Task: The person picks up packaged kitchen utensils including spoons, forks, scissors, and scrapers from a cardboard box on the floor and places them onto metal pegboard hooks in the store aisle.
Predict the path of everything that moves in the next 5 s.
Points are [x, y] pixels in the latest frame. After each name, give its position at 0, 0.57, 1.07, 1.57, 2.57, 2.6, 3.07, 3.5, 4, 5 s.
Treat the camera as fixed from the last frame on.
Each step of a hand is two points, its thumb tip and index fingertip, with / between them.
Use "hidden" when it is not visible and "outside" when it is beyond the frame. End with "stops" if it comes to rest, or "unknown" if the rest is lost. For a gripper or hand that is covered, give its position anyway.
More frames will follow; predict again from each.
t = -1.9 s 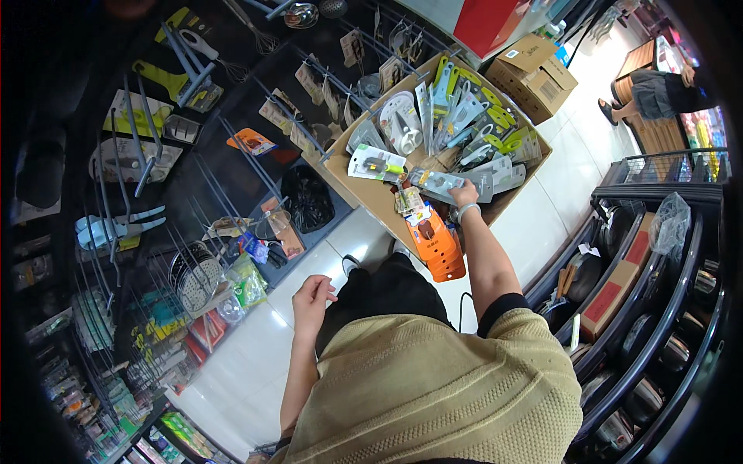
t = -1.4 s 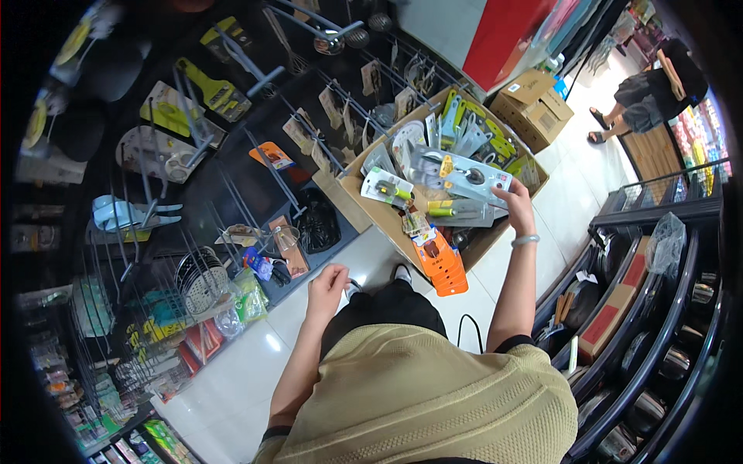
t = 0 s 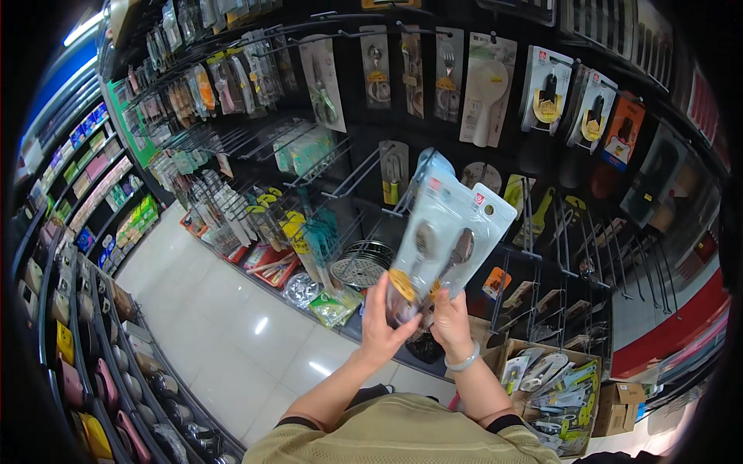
light blue spoon pack: [424, 244] [277, 92] [336, 73] [367, 64] [367, 64] [367, 64] [367, 64] hidden hidden hidden
light blue spoon pack: [467, 249] [446, 279] [447, 278] [464, 269] [291, 91] [295, 93] [339, 74] [364, 90] stops
left hand: [417, 315]/[383, 272] [313, 144]/[272, 120] [357, 122]/[327, 87] [370, 110]/[337, 80] [309, 151]/[279, 109] [310, 151]/[281, 110] [350, 122]/[329, 84] [373, 113]/[346, 83] [429, 263]/[438, 265] [449, 382]/[449, 380]
right hand: [442, 287]/[431, 265] [446, 293]/[432, 266] [440, 295]/[430, 267] [463, 281]/[452, 256] [428, 270]/[426, 241] [430, 271]/[427, 242] [443, 278]/[437, 252] [490, 317]/[480, 296] [566, 424]/[560, 418] [486, 421]/[491, 403]

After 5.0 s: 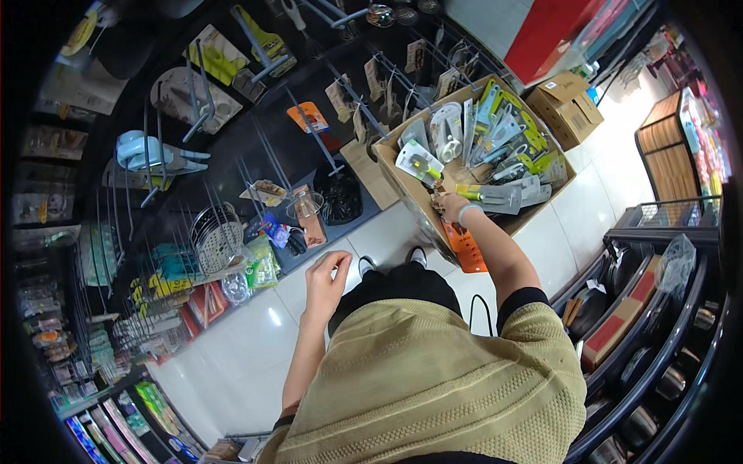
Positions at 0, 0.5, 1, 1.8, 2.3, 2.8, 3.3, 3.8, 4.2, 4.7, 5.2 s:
green-handled peeler on white card: [420, 165] [409, 166] [422, 162] [260, 260] [189, 279] [180, 254] [170, 279] [158, 259] [144, 201] [138, 189] [138, 189]
left hand: [349, 260]/[347, 257] [348, 268]/[347, 264] [366, 249]/[365, 246] [263, 242]/[258, 233] [174, 268]/[172, 266] [166, 243]/[162, 241] [151, 276]/[147, 275] [139, 254]/[136, 252] [128, 197]/[124, 194] [124, 218]/[122, 218] [197, 245]/[194, 242]
right hand: [446, 220]/[433, 200] [414, 158]/[405, 145] [462, 145]/[461, 141] [275, 224]/[263, 212] [277, 267]/[258, 256] [292, 266]/[274, 255] [298, 261]/[279, 251] [288, 264]/[271, 254] [301, 261]/[287, 248] [471, 190]/[473, 177] [486, 213]/[497, 204]

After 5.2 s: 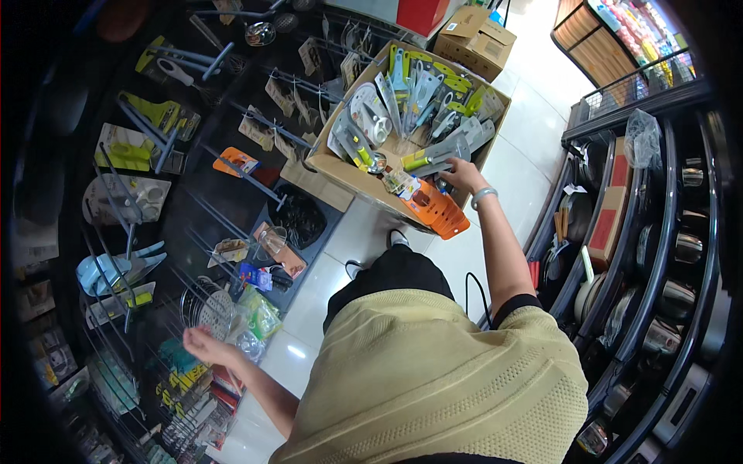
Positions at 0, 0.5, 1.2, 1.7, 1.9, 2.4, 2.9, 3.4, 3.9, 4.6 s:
green-handled peeler on grey card: [435, 154] [439, 150] [434, 126] [277, 283] [216, 349] [178, 381] [132, 333] [123, 304] [120, 310] [120, 310]
left hand: [192, 331]/[189, 328] [276, 295]/[277, 291] [326, 258]/[322, 246] [318, 267]/[248, 260] [231, 322]/[191, 358] [159, 353]/[150, 397] [126, 311]/[116, 351] [115, 303]/[105, 333] [186, 335]/[173, 335] [252, 326]/[249, 323]
right hand: [440, 174]/[448, 160] [449, 149]/[467, 133] [455, 119]/[460, 116] [296, 245]/[292, 241] [268, 313]/[239, 303] [287, 327]/[262, 320] [325, 269]/[307, 255] [462, 149]/[464, 142] [476, 129]/[480, 125] [476, 127]/[479, 126]

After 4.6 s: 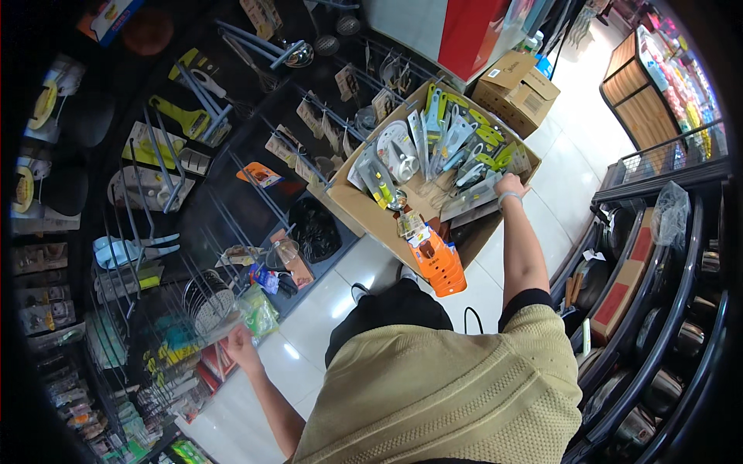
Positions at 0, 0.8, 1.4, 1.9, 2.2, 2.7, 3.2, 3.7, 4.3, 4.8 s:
beige-handled peeler on white card: [470, 197] [359, 223] [192, 345] [155, 363] [139, 334] [118, 325] [118, 325] [118, 325] hidden hidden
beige-handled peeler on white card: [476, 205] [402, 209] [271, 283] [283, 320] [277, 317] [257, 333] [200, 328] [161, 358] [137, 299] [134, 299]
left hand: [245, 329]/[243, 326] [390, 269]/[355, 215] [231, 327]/[191, 342] [173, 335]/[148, 366] [162, 307]/[135, 333] [168, 293]/[147, 306] [228, 320]/[184, 335] [161, 333]/[145, 368] [143, 282]/[127, 315] [188, 298]/[170, 305]
right hand: [502, 182]/[505, 180] [449, 200]/[464, 193] [299, 248]/[284, 240] [300, 287]/[286, 281] [297, 285]/[281, 281] [273, 303]/[260, 304] [225, 328]/[186, 306] [262, 317]/[236, 298] [294, 305]/[277, 281] [400, 226]/[406, 206]

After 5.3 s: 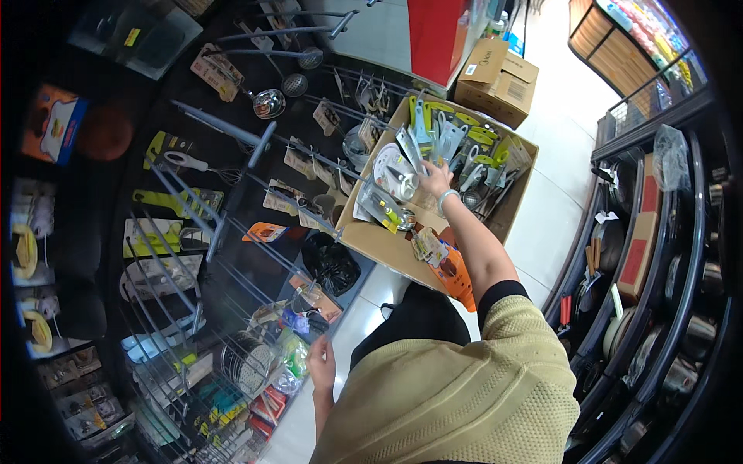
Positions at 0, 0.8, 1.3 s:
left hand: [328, 345]/[324, 337] [346, 360]/[344, 354] [351, 362]/[349, 356]
right hand: [416, 178]/[420, 164] [416, 170]/[445, 155] [417, 169]/[439, 159]

